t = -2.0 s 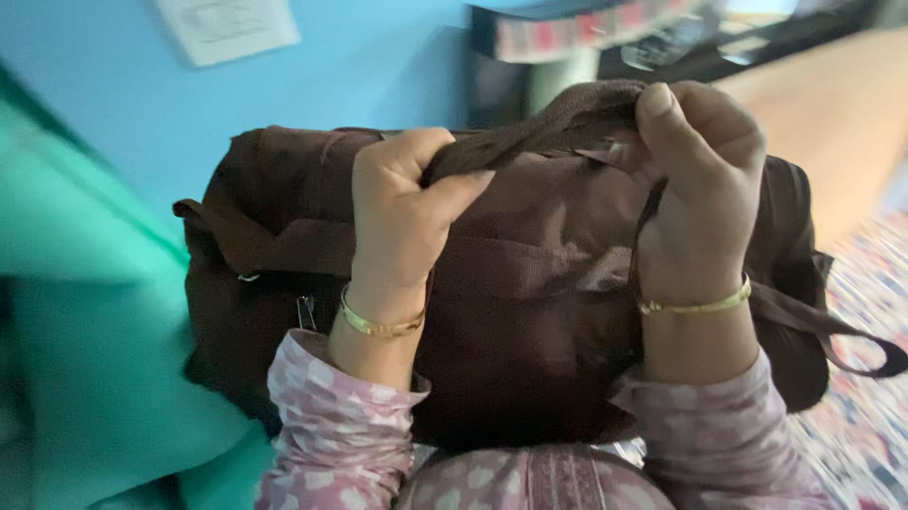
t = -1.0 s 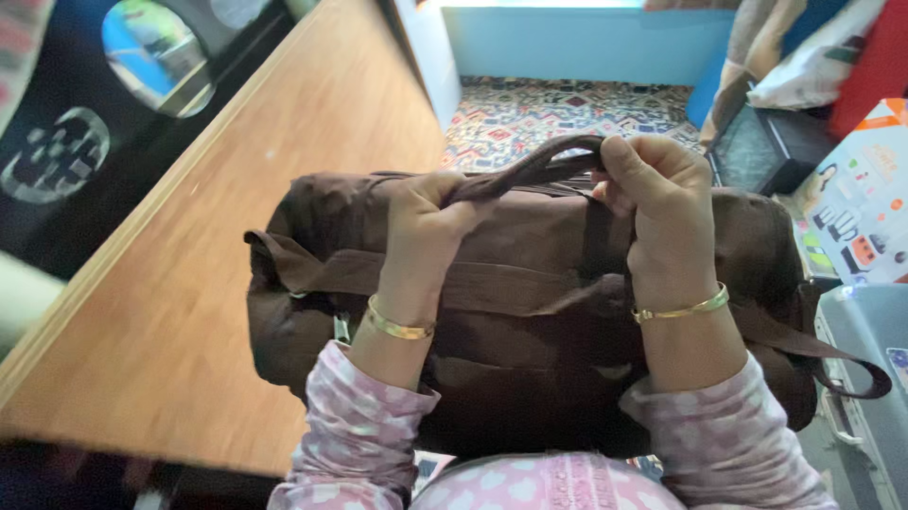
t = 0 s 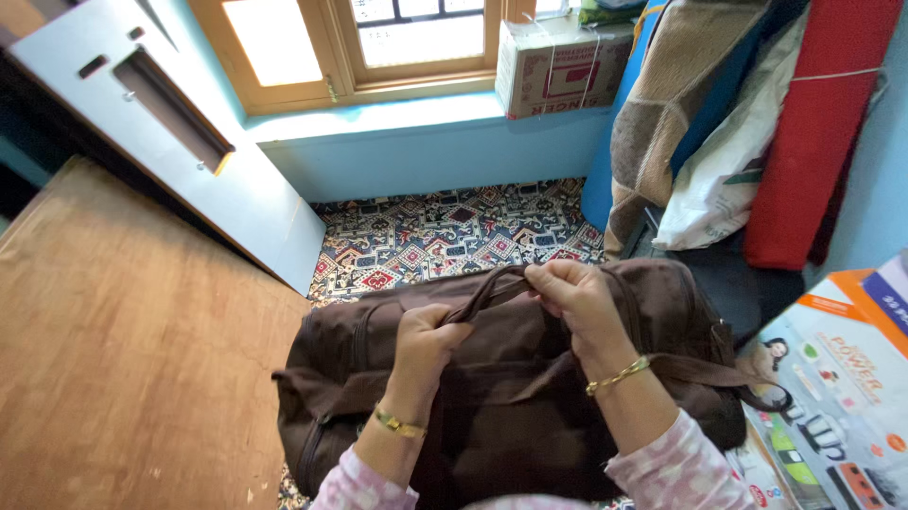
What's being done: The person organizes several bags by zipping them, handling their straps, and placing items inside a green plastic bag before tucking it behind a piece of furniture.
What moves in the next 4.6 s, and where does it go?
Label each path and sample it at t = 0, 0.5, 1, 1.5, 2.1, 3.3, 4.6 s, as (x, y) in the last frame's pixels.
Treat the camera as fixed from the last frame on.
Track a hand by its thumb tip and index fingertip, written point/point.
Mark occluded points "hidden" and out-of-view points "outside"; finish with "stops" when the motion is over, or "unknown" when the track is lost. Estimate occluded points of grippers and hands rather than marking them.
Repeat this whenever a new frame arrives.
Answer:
brown duffel bag: (508, 385) (498, 230) (492, 167) (504, 161) (530, 199) (510, 209) (510, 209)
left hand: (470, 321)/(465, 333) (485, 167)/(483, 173) (491, 133)/(488, 133) (500, 135)/(495, 138) (522, 181)/(517, 182) (514, 126)/(513, 132) (396, 345)/(391, 349)
right hand: (529, 268)/(537, 290) (523, 147)/(528, 160) (519, 107)/(521, 116) (521, 115)/(525, 122) (537, 170)/(538, 176) (520, 134)/(519, 138) (398, 343)/(393, 353)

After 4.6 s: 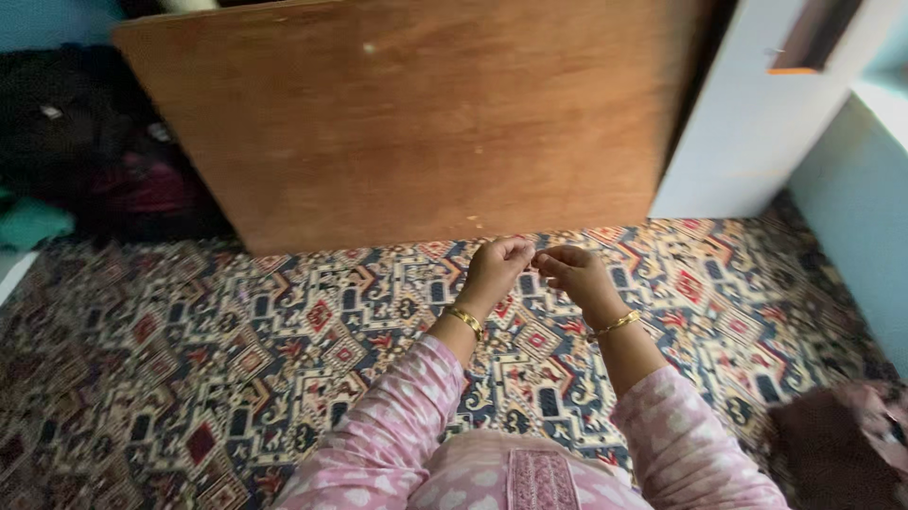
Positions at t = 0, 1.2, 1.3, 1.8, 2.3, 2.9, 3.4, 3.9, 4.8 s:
black duffel bag: (64, 120) (64, 120) (64, 120) (64, 120) (64, 120) (64, 120) (58, 100) outside outside
left hand: (533, 247)/(533, 247) (58, 189)/(70, 190) (40, 183)/(50, 185) outside outside (13, 89)/(12, 76) (1, 70)/(2, 71) outside outside
right hand: (543, 256)/(537, 256) (82, 185)/(86, 195) (55, 178)/(58, 191) outside outside/(5, 80) (20, 75)/(34, 55) (4, 88)/(28, 78) outside outside

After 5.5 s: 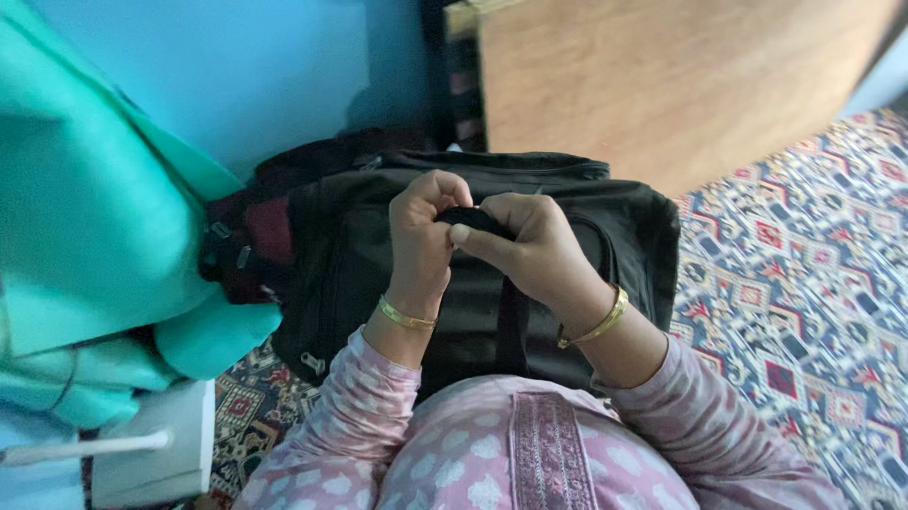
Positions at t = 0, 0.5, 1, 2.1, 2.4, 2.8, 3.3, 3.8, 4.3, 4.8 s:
black duffel bag: (480, 276) (694, 306) outside outside outside outside outside outside outside outside
left hand: (463, 215)/(467, 206) (696, 235)/(724, 218) outside outside outside outside outside outside outside outside
right hand: (457, 236)/(486, 250) (722, 236)/(723, 258) outside outside outside outside outside outside outside outside

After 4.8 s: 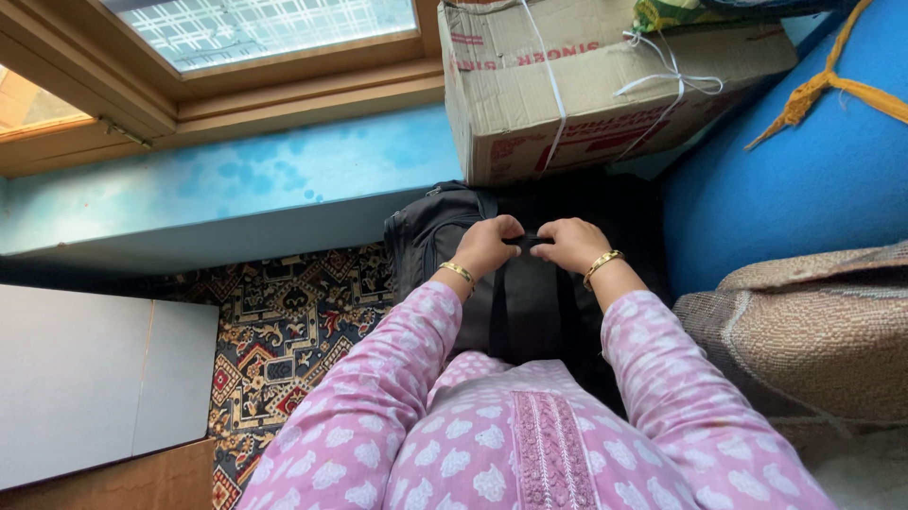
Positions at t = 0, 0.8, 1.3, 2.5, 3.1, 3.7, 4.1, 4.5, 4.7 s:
left hand: (519, 250)/(519, 231) (486, 250)/(486, 249) (464, 258)/(463, 247) outside outside unknown
right hand: (533, 254)/(541, 251) (554, 255)/(561, 241) (504, 264)/(501, 249) outside outside unknown

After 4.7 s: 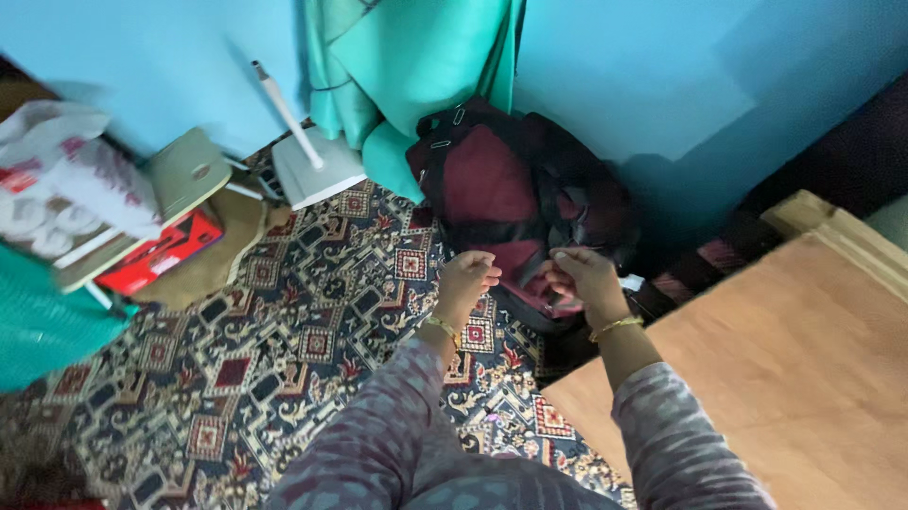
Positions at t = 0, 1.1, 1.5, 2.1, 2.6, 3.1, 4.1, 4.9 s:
maroon duffel bag with black straps: (518, 205) (522, 188) (525, 192) (518, 182) (522, 192) (529, 203) (531, 201) (526, 189)
left hand: (486, 260)/(493, 259) (481, 173)/(481, 173) (470, 160)/(465, 154) (441, 207)/(445, 202) (476, 150)/(456, 131) (461, 223)/(435, 211) (458, 235)/(457, 238) (501, 198)/(505, 193)
right hand: (562, 254)/(554, 252) (574, 211)/(591, 206) (572, 217)/(598, 211) (592, 149)/(601, 146) (532, 189)/(534, 192) (496, 202)/(511, 193) (484, 213)/(496, 203) (518, 200)/(522, 209)

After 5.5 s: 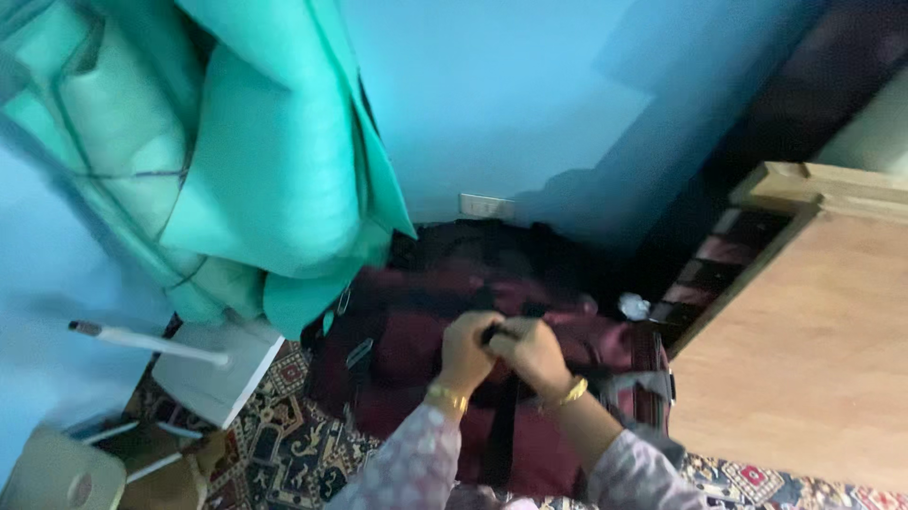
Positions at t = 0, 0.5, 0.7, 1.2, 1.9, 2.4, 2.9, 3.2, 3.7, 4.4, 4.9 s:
maroon duffel bag with black straps: (490, 375) (526, 483) outside outside hidden hidden hidden hidden hidden hidden hidden
left hand: (500, 333)/(500, 320) (570, 438)/(578, 416) outside unknown
right hand: (493, 342)/(491, 343) (545, 439)/(543, 444) outside outside unknown

